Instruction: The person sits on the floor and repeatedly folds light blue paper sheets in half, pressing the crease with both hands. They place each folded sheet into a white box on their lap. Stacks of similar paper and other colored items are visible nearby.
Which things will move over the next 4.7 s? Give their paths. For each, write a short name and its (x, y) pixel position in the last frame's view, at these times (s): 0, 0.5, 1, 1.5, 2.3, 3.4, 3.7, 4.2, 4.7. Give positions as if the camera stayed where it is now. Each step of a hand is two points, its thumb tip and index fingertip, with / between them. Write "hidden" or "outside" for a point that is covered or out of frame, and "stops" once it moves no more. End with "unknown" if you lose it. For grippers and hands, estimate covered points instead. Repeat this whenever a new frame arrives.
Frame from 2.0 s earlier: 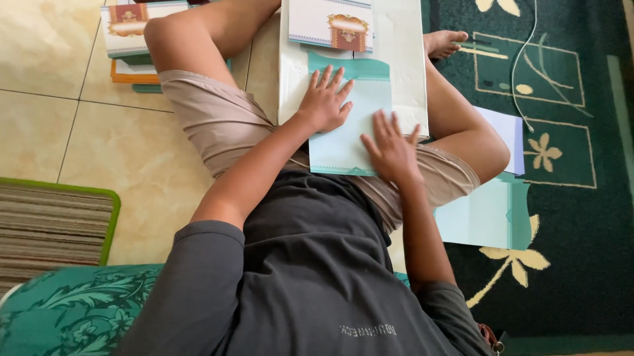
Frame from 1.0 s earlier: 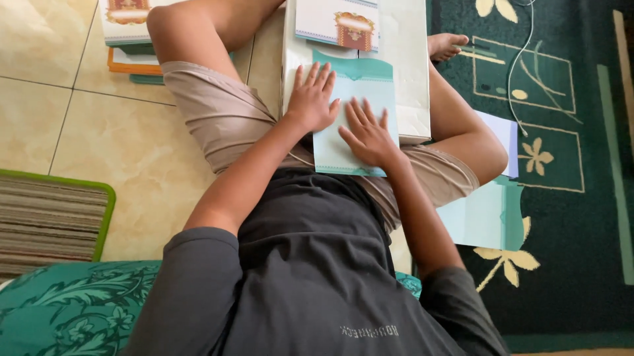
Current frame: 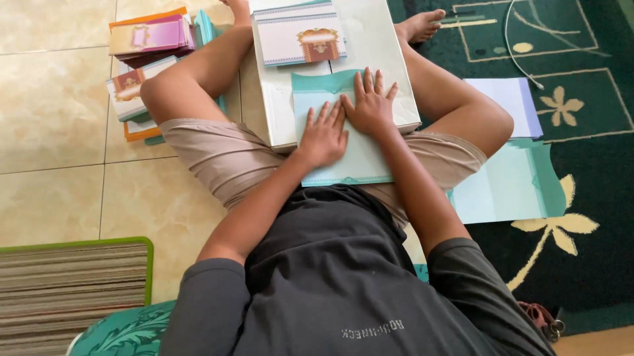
light blue folded invitation card: (339, 129) (338, 129) (334, 129) (339, 138) (417, 133) (501, 182) (501, 188) stops
light blue folded invitation card: (300, 39) (300, 39) (300, 39) (300, 39) (300, 39) (300, 39) (300, 39) (311, 47) (343, 95)
left hand: (347, 132)/(344, 107) (320, 100)/(314, 77) (360, 146)/(352, 115) (317, 105)/(311, 83) (313, 103)/(304, 81) (321, 101)/(311, 84) (314, 101)/(306, 80) (296, 63)/(296, 73) (326, 94)/(326, 70)
right hand: (342, 97)/(359, 74) (325, 118)/(328, 96) (348, 90)/(352, 67) (354, 112)/(374, 90) (463, 133)/(470, 113) (493, 201)/(500, 208) (536, 141)/(557, 139) (356, 121)/(358, 103) (360, 109)/(372, 88)

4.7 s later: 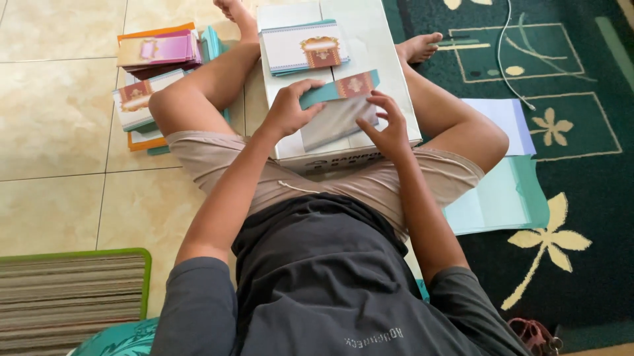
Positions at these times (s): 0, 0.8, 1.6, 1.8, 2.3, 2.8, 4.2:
light blue folded invitation card: (340, 107) (345, 102) (345, 126) (343, 126) (337, 127) (346, 127) (329, 126)
left hand: (323, 106)/(323, 84) (313, 76)/(318, 52) (348, 159)/(348, 132) (346, 157)/(346, 130) (345, 144)/(342, 125) (322, 116)/(308, 88) (332, 156)/(322, 128)
right hand: (356, 120)/(367, 100) (364, 142)/(369, 146) (352, 157)/(358, 138) (349, 144)/(354, 124) (334, 95)/(348, 77) (307, 100)/(317, 87) (322, 89)/(339, 70)

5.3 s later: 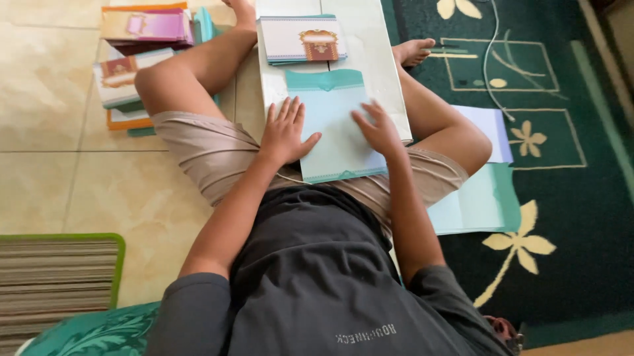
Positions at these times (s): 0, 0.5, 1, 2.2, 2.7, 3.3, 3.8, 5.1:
light blue folded invitation card: (337, 126) (340, 119) (559, 142) (477, 190) stops
light blue folded invitation card: (303, 41) (303, 41) (303, 41) (303, 41) (303, 41) (365, 80) (357, 84) (327, 110)
left hand: (319, 135)/(300, 107) (322, 127)/(306, 104) (323, 132)/(316, 112) (315, 123)/(310, 108) (292, 68)/(290, 58) (336, 77)/(343, 67) (325, 79)/(331, 95) (339, 129)/(334, 108)
right hand: (351, 114)/(362, 106) (381, 136)/(381, 118) (559, 202)/(583, 179) (489, 160)/(499, 151) (356, 123)/(364, 110) (388, 103)/(391, 82) (372, 116)/(372, 97) (344, 150)/(345, 125)

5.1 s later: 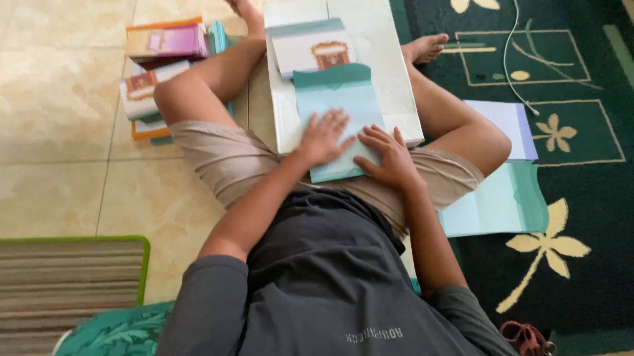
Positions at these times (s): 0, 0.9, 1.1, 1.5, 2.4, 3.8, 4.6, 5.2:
light blue folded invitation card: (340, 123) (351, 129) (352, 131) (351, 132) (346, 136) (351, 136) stops
left hand: (352, 140)/(347, 119) (343, 130)/(332, 110) (356, 120)/(353, 103) (327, 116)/(309, 93) (340, 129)/(328, 108) (331, 105)/(323, 84) (330, 119)/(318, 96) (341, 127)/(338, 113)
right hand: (357, 162)/(358, 137) (346, 102)/(356, 83) (347, 101)/(357, 84) (343, 102)/(355, 84) (356, 155)/(361, 130) (361, 100)/(369, 82) (372, 163)/(380, 139) (391, 162)/(388, 143)

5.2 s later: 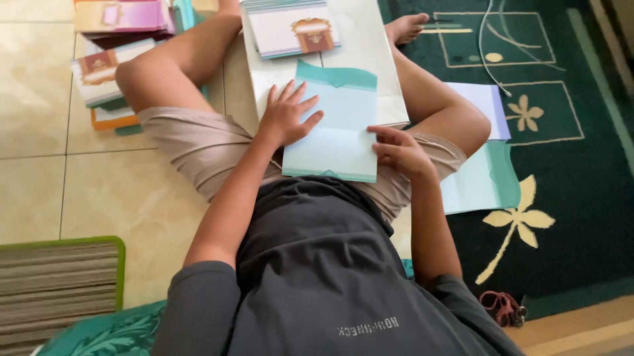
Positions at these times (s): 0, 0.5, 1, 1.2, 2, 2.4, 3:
light blue folded invitation card: (334, 123) (498, 134) (476, 180) (472, 178) (481, 178) stops
left hand: (322, 115)/(318, 99) (313, 110)/(313, 101) (314, 112)/(314, 101) (314, 115)/(314, 101) (280, 62)/(274, 40) (278, 49)/(275, 51) (275, 34)/(274, 37)
right hand: (375, 149)/(371, 129) (525, 164)/(555, 148) (466, 209)/(475, 205) (456, 196)/(464, 202) (364, 77)/(371, 61) (337, 84)/(344, 75) (340, 86)/(348, 69)

